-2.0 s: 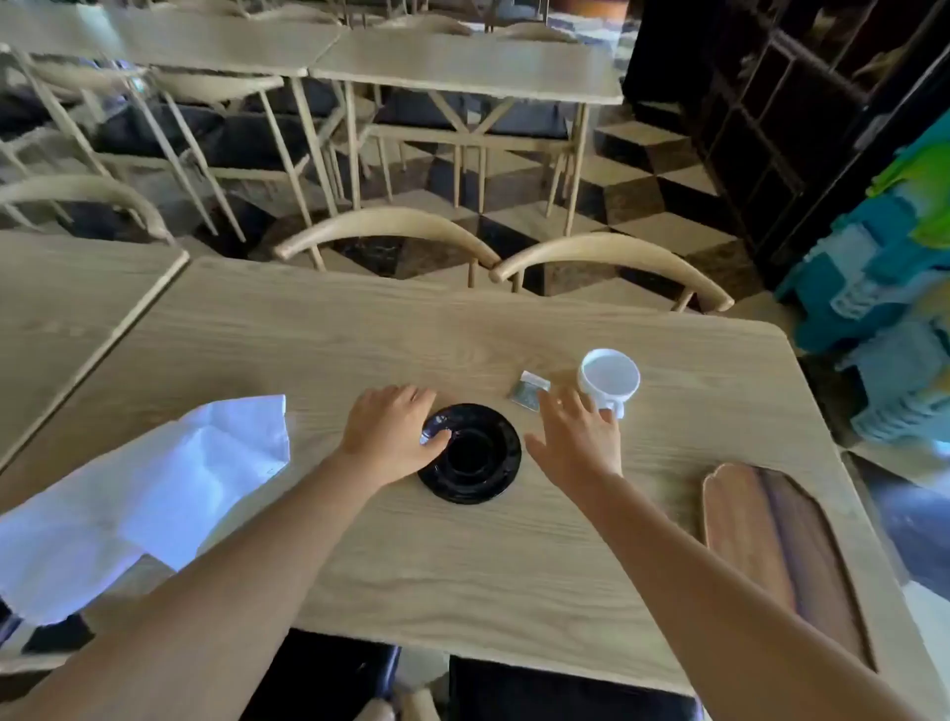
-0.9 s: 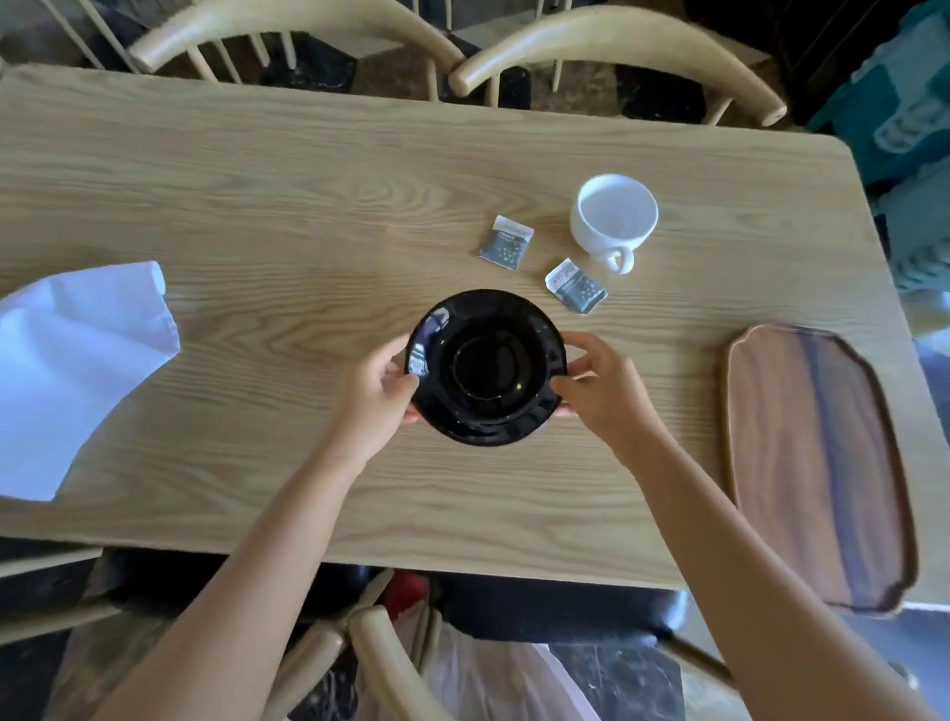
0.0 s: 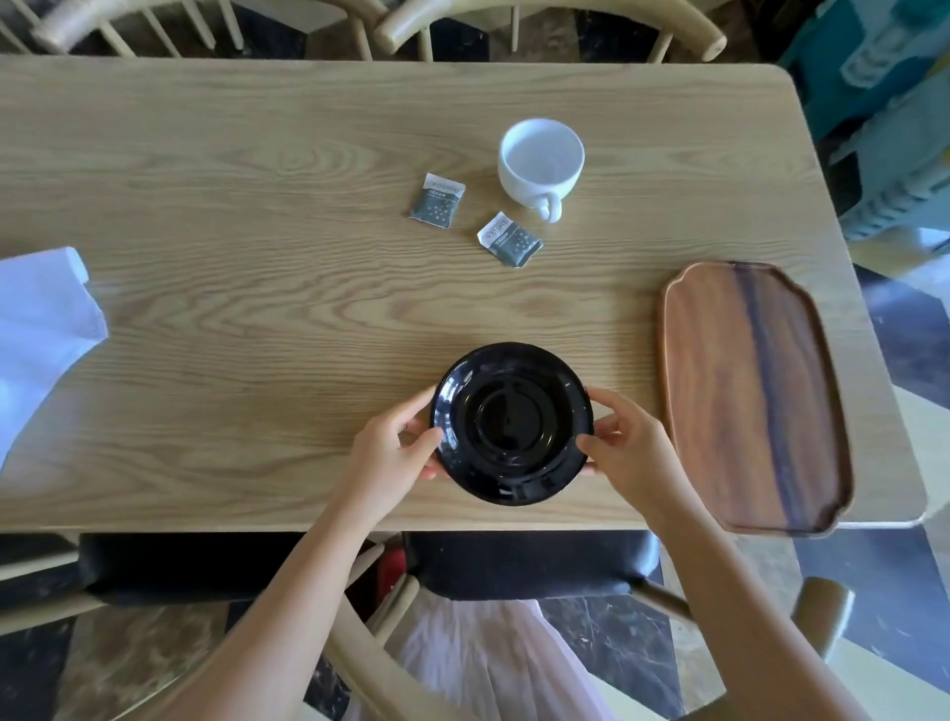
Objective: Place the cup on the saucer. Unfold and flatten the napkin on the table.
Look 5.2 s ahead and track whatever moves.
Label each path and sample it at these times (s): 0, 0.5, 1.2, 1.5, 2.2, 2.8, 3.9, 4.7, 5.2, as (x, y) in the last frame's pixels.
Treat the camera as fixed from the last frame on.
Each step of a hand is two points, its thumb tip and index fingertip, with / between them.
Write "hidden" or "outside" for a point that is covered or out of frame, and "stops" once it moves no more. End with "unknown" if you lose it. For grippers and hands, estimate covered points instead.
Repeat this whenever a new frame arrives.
white cup: (540, 164) (540, 164) (540, 162) (539, 171) (544, 239) (514, 402) (512, 418) (526, 403) (526, 403)
left hand: (441, 427)/(437, 374) (433, 299)/(444, 270) (485, 217)/(518, 166) (508, 211)/(491, 111) (528, 290)/(513, 192) (508, 457)/(478, 367) (497, 476)/(469, 398) (468, 458)/(436, 376) outside
right hand: (578, 439)/(569, 388) (585, 288)/(591, 253) (566, 208)/(559, 182) (564, 201)/(596, 133) (554, 294)/(574, 221) (537, 448)/(537, 355) (572, 426)/(544, 374) (569, 402)/(557, 362) (49, 383)/(84, 318)

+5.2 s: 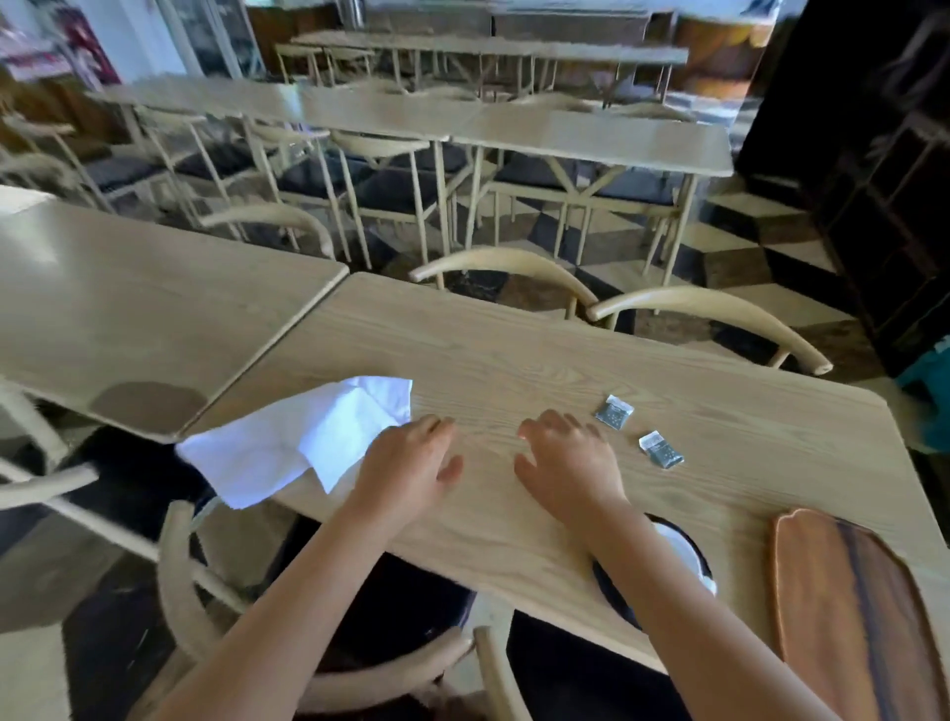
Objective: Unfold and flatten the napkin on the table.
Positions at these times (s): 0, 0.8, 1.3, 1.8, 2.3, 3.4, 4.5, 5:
white cloth napkin: (301, 434) (301, 434) (318, 438) (297, 419) (361, 283) (427, 384) (412, 425) (412, 424)
left hand: (459, 457)/(451, 437) (268, 465)/(270, 424) (296, 446)/(307, 402) (271, 366)/(273, 372) (288, 158)/(275, 171) (311, 450)/(326, 435) (385, 481)/(399, 447) (312, 454)/(309, 423)
right hand: (518, 447)/(521, 427) (292, 463)/(306, 414) (325, 455)/(317, 413) (375, 362)/(368, 365) (458, 180)/(467, 196) (483, 500)/(471, 476) (395, 479)/(414, 450) (456, 506)/(493, 486)

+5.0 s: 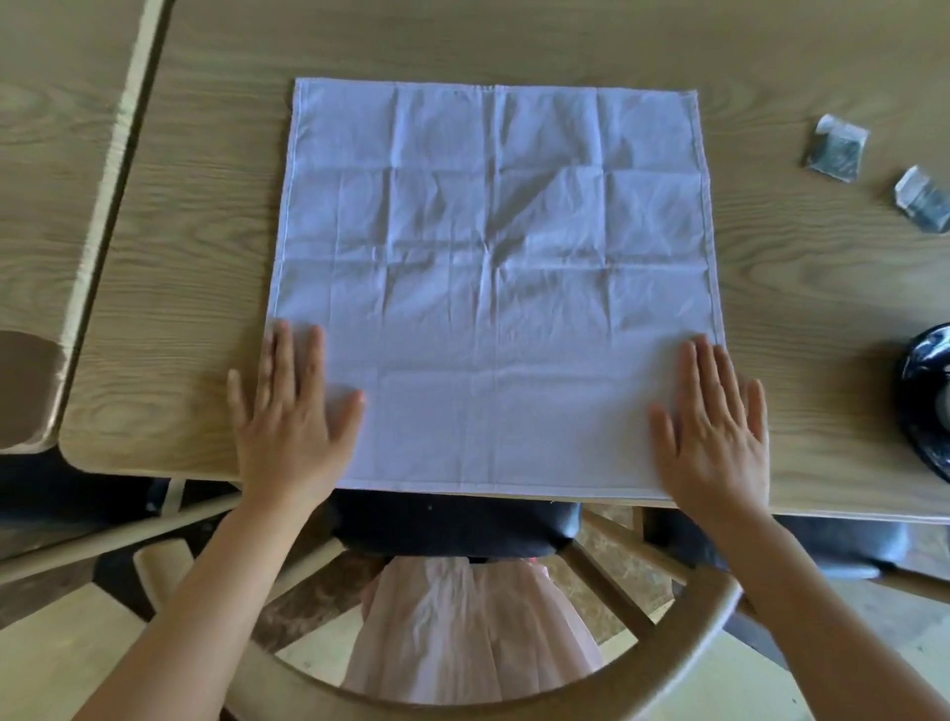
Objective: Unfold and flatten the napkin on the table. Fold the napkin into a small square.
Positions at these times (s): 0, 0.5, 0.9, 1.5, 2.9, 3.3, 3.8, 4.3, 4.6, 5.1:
white cloth napkin: (490, 271) (489, 270) (487, 265) (489, 276) (487, 278) (472, 336) (476, 274) (470, 272) (470, 261) (488, 342)
left hand: (355, 392)/(310, 330) (481, 314)/(478, 254) (381, 264)/(326, 209) (454, 170)/(438, 104) (329, 478)/(342, 459) (300, 502)/(313, 522) (302, 173)/(301, 177) (322, 172)/(325, 168) (325, 150)/(329, 148) (334, 233)/(337, 221)
right hand: (660, 405)/(695, 347) (536, 305)/(549, 245) (638, 277)/(686, 223) (557, 155)/(575, 101) (667, 487)/(648, 472) (693, 507)/(683, 521) (656, 189)/(659, 189) (622, 179)/(624, 173) (630, 163)/(626, 156) (655, 238)/(650, 231)

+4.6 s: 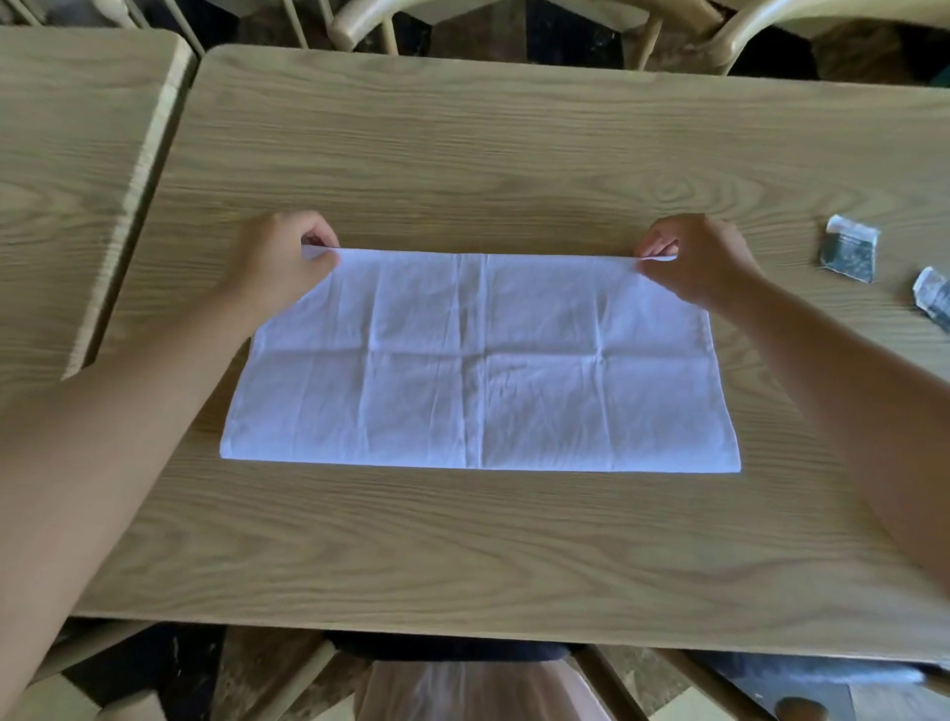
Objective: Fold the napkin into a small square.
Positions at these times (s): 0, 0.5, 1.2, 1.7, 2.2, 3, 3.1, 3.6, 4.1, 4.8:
white cloth napkin: (478, 358) (498, 451) (500, 452) (499, 457) (502, 454) (501, 473) (502, 475) (495, 472) (499, 474) (444, 498)
left hand: (329, 250)/(333, 247) (336, 335)/(340, 323) (475, 417)/(464, 349) (392, 417)/(370, 351) (495, 510)/(471, 429) (402, 570)/(361, 470) (397, 568)/(360, 470) (579, 544)/(553, 464) (575, 544)/(552, 465) (572, 382)/(573, 374)
right hand: (642, 263)/(637, 256) (672, 341)/(666, 334) (547, 399)/(563, 336) (623, 423)/(664, 359) (545, 506)/(565, 433) (663, 555)/(680, 477) (663, 555)/(681, 477) (749, 551)/(774, 530) (763, 536)/(766, 526) (557, 504)/(547, 475)

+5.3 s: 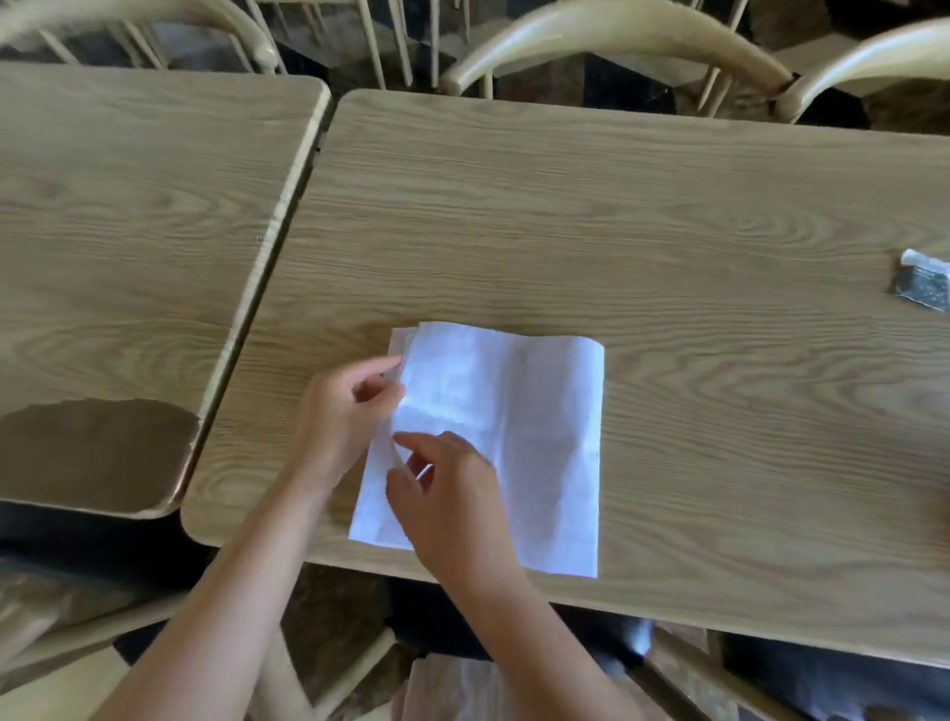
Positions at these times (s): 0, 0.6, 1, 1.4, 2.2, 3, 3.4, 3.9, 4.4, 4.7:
white cloth napkin: (490, 443) (484, 444) (620, 470) (660, 482) (669, 484) (650, 485) (644, 499) (660, 516) (654, 466) (653, 461)
left hand: (402, 390)/(414, 362) (371, 413)/(379, 412) (497, 436)/(505, 438) (612, 428)/(611, 364) (654, 487)/(650, 416) (575, 563)/(573, 480) (522, 606)/(559, 511) (520, 528)/(547, 513) (544, 473)/(537, 484) (544, 469)/(534, 482)
right hand: (404, 461)/(394, 437) (594, 415)/(585, 437) (726, 435)/(720, 446) (695, 426)/(714, 374) (722, 502)/(748, 435) (727, 577)/(740, 499) (730, 641)/(726, 525) (778, 569)/(757, 548) (764, 496)/(770, 517) (767, 481)/(766, 506)

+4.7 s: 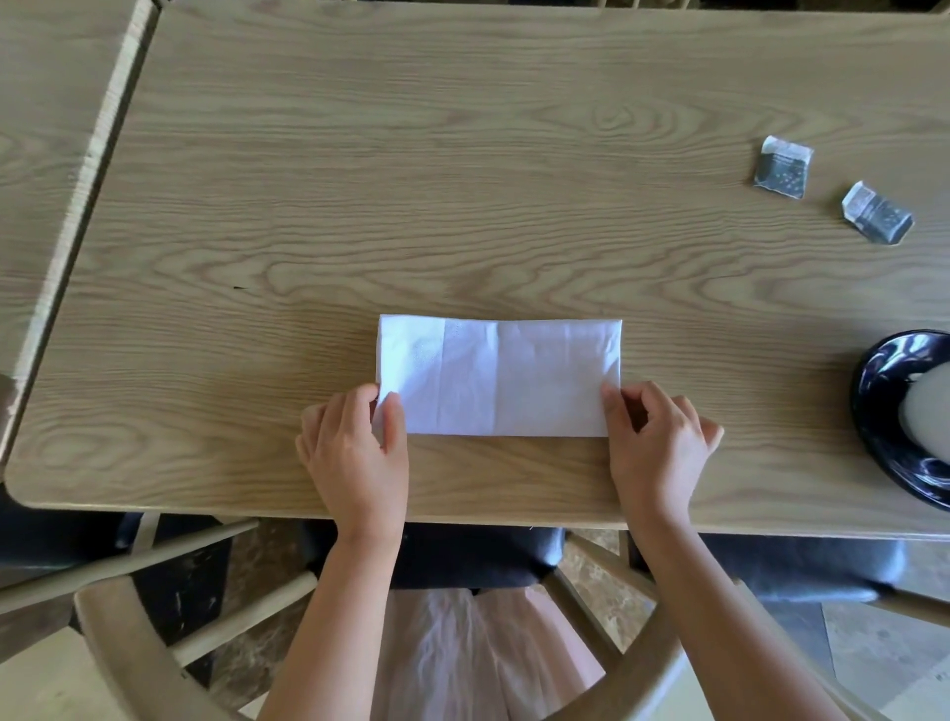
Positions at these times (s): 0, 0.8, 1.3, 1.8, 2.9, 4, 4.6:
white cloth napkin: (499, 376) (498, 371) (515, 377) (524, 370) (513, 376) (511, 343) (524, 350)
left hand: (386, 395)/(381, 409) (489, 389)/(480, 327) (442, 374)/(459, 308) (512, 288)/(567, 286) (458, 447)/(475, 400) (453, 351)/(441, 395) (475, 355)/(485, 282)
right hand: (610, 384)/(612, 408) (522, 387)/(525, 322) (575, 441)/(600, 370) (540, 525)/(556, 453) (565, 443)/(558, 439) (560, 369)/(565, 385) (564, 385)/(570, 295)

